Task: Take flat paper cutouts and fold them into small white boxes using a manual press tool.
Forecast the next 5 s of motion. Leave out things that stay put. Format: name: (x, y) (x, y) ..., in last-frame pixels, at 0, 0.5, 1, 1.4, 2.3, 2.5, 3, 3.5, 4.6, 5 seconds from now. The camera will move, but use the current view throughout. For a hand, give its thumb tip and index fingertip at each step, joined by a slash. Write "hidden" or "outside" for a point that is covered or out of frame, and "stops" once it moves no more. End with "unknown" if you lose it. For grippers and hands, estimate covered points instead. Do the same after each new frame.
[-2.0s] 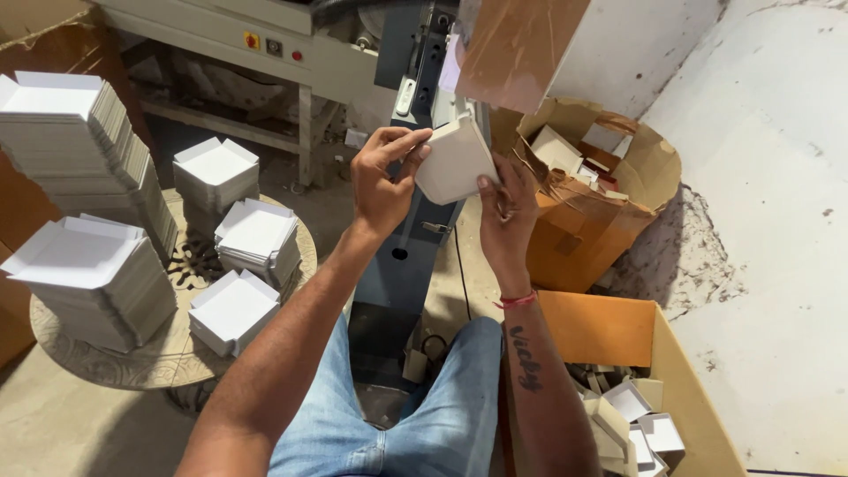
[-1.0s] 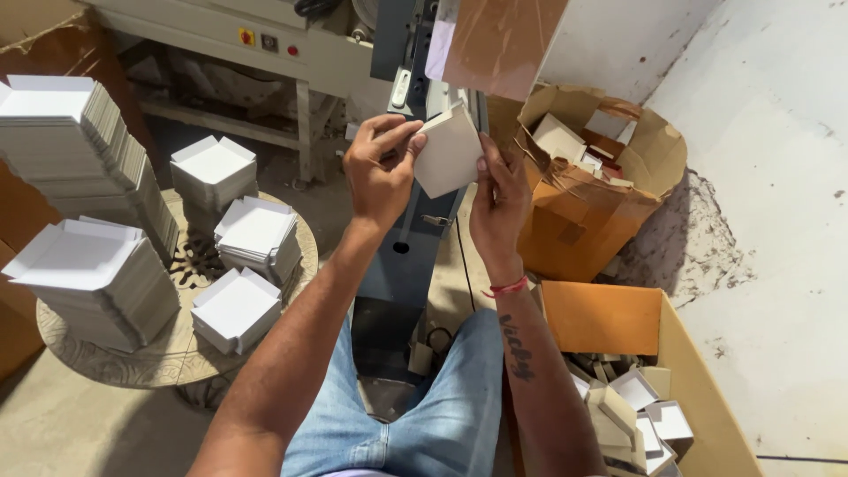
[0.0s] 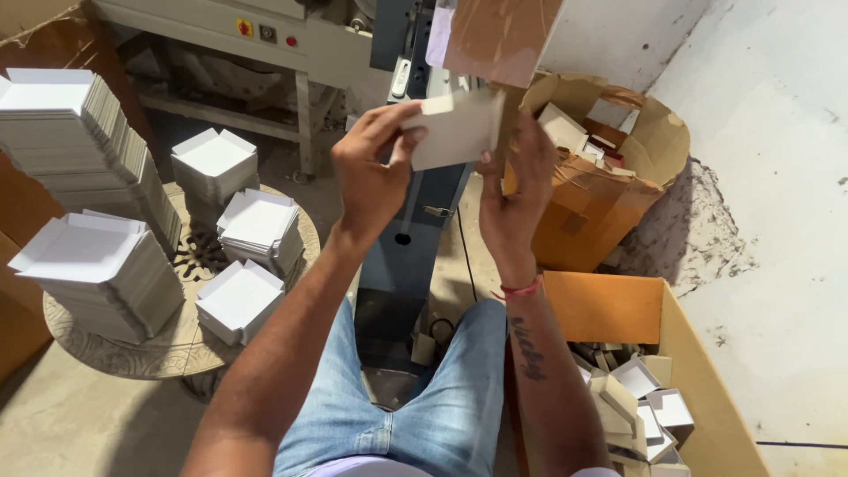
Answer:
white cardboard box cutout: (454, 129) (449, 144) (452, 144) (454, 139) (449, 147) (459, 155) (624, 389) hidden hidden hidden
white cardboard box cutout: (240, 295) (240, 295) (240, 295) (240, 295) (240, 295) (240, 295) (240, 295) (241, 287) (454, 131) (448, 137)
left hand: (427, 141)/(432, 109) (420, 129)/(415, 114) (421, 132)/(415, 116) (431, 145)/(436, 115) (412, 134)/(412, 121) (394, 149)/(394, 131) (260, 291)/(241, 289) (256, 315)/(250, 310) (424, 124)/(419, 102) (417, 117)/(419, 105)
right hand: (484, 150)/(495, 120) (491, 153)/(488, 130) (488, 158)/(493, 136) (485, 157)/(501, 125) (486, 162)/(493, 135) (507, 187)/(528, 158) (627, 396)/(636, 391) (551, 319)/(556, 316) (490, 147)/(492, 121) (485, 146)/(481, 121)

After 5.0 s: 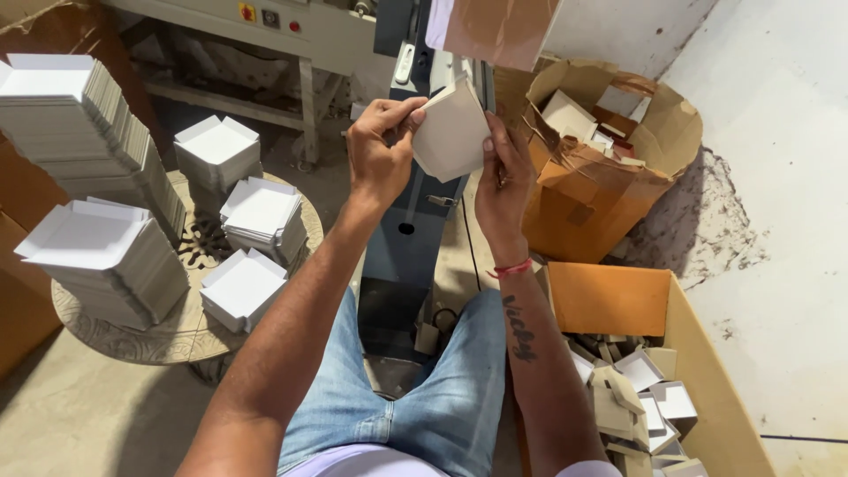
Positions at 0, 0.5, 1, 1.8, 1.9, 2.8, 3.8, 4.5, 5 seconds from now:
white cardboard box cutout: (450, 133) (459, 123) (472, 127) (479, 147) (481, 141) (466, 140) (466, 141) (464, 140) (545, 193)
left hand: (420, 109)/(422, 96) (429, 112)/(425, 86) (425, 121)/(421, 95) (432, 122)/(427, 108) (432, 123)/(426, 104) (420, 118)/(417, 107) (427, 139)/(430, 110) (417, 123)/(417, 111) (344, 176)/(339, 158)
right hand: (490, 140)/(487, 114) (492, 144)/(500, 119) (490, 150)/(508, 115) (499, 149)/(502, 123) (496, 153)/(505, 128) (496, 146)/(497, 123) (496, 151)/(515, 114) (500, 152)/(502, 129) (574, 232)/(598, 211)

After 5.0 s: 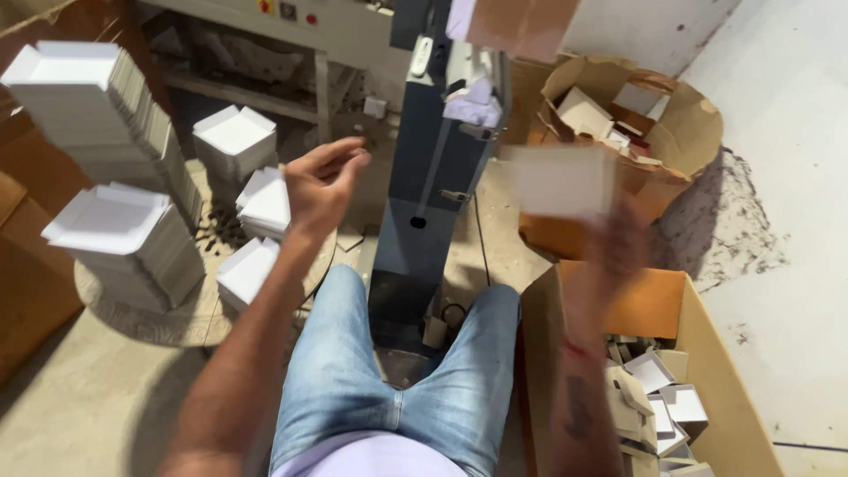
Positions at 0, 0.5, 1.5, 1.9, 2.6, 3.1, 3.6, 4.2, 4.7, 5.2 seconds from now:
white cardboard box cutout: (562, 182) (613, 379) (633, 389) stops
white cardboard box cutout: (248, 270) (256, 258) (462, 119) (465, 111) (464, 109) (457, 112) (464, 119) (474, 121) stops
left hand: (360, 159)/(355, 141) (274, 284)/(262, 278) (441, 104)/(438, 83) (442, 97)/(442, 79) (443, 95)/(441, 75) (429, 113)/(424, 87) (436, 105)/(432, 91) (450, 119)/(446, 74) (438, 121)/(430, 96) (438, 103)/(432, 91)
right hand: (590, 223)/(616, 202) (636, 378)/(632, 381) (499, 142)/(518, 114) (507, 127)/(508, 100) (505, 131)/(510, 108) (498, 135)/(519, 101) (505, 129)/(503, 103) (498, 142)/(509, 113) (505, 141)/(512, 111) (513, 128)/(508, 100)

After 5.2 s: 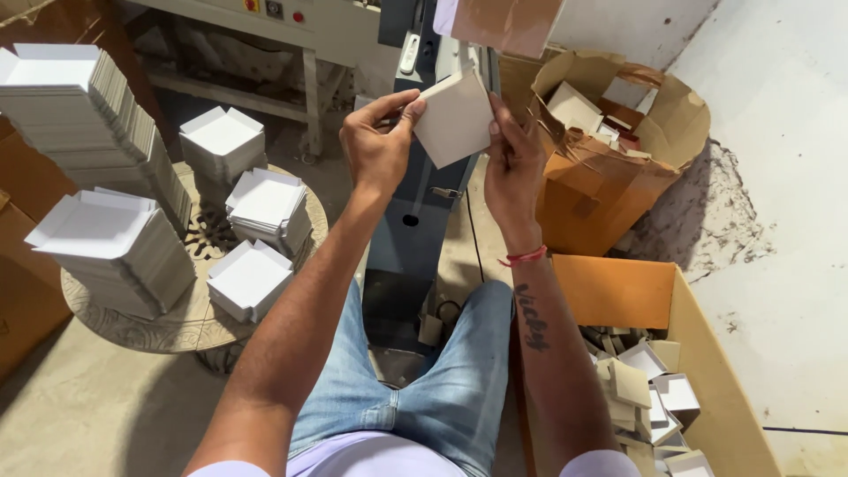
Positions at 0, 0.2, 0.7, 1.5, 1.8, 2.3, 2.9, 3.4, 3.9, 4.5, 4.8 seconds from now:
white cardboard box cutout: (454, 118) (454, 117) (462, 123) (455, 117) (458, 120) (670, 240) hidden hidden hidden hidden hidden
white cardboard box cutout: (249, 274) (249, 274) (249, 274) (249, 274) (249, 274) (249, 274) (253, 264) (393, 190) (427, 109) (431, 111) (437, 102)
left hand: (420, 100)/(413, 88) (423, 100)/(418, 90) (433, 117)/(428, 72) (416, 107)/(416, 95) (417, 109)/(415, 93) (309, 192)/(304, 185) (259, 283)/(258, 279) (358, 170)/(362, 168) (417, 102)/(412, 82) (419, 92)/(418, 79) (420, 96)/(416, 72)
right hand: (496, 123)/(490, 95) (495, 122)/(490, 95) (494, 142)/(506, 111) (501, 134)/(500, 112) (496, 138)/(507, 112) (654, 285)/(682, 279) (573, 321)/(572, 320) (431, 216)/(447, 175) (477, 130)/(487, 101) (483, 120)/(482, 92) (484, 126)/(497, 101)

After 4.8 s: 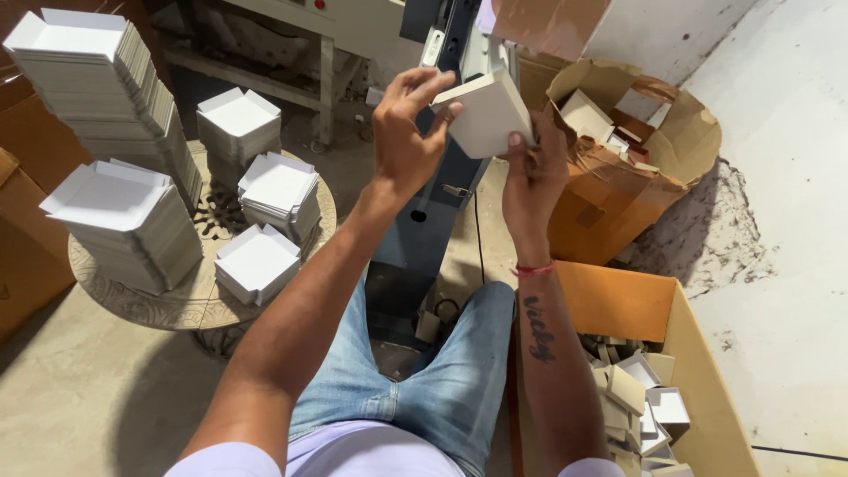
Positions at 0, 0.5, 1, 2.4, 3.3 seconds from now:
left hand: (454, 102)/(453, 78) (446, 112)/(446, 93) (457, 97)/(454, 84) (450, 101)/(444, 90) (445, 115)/(440, 91)

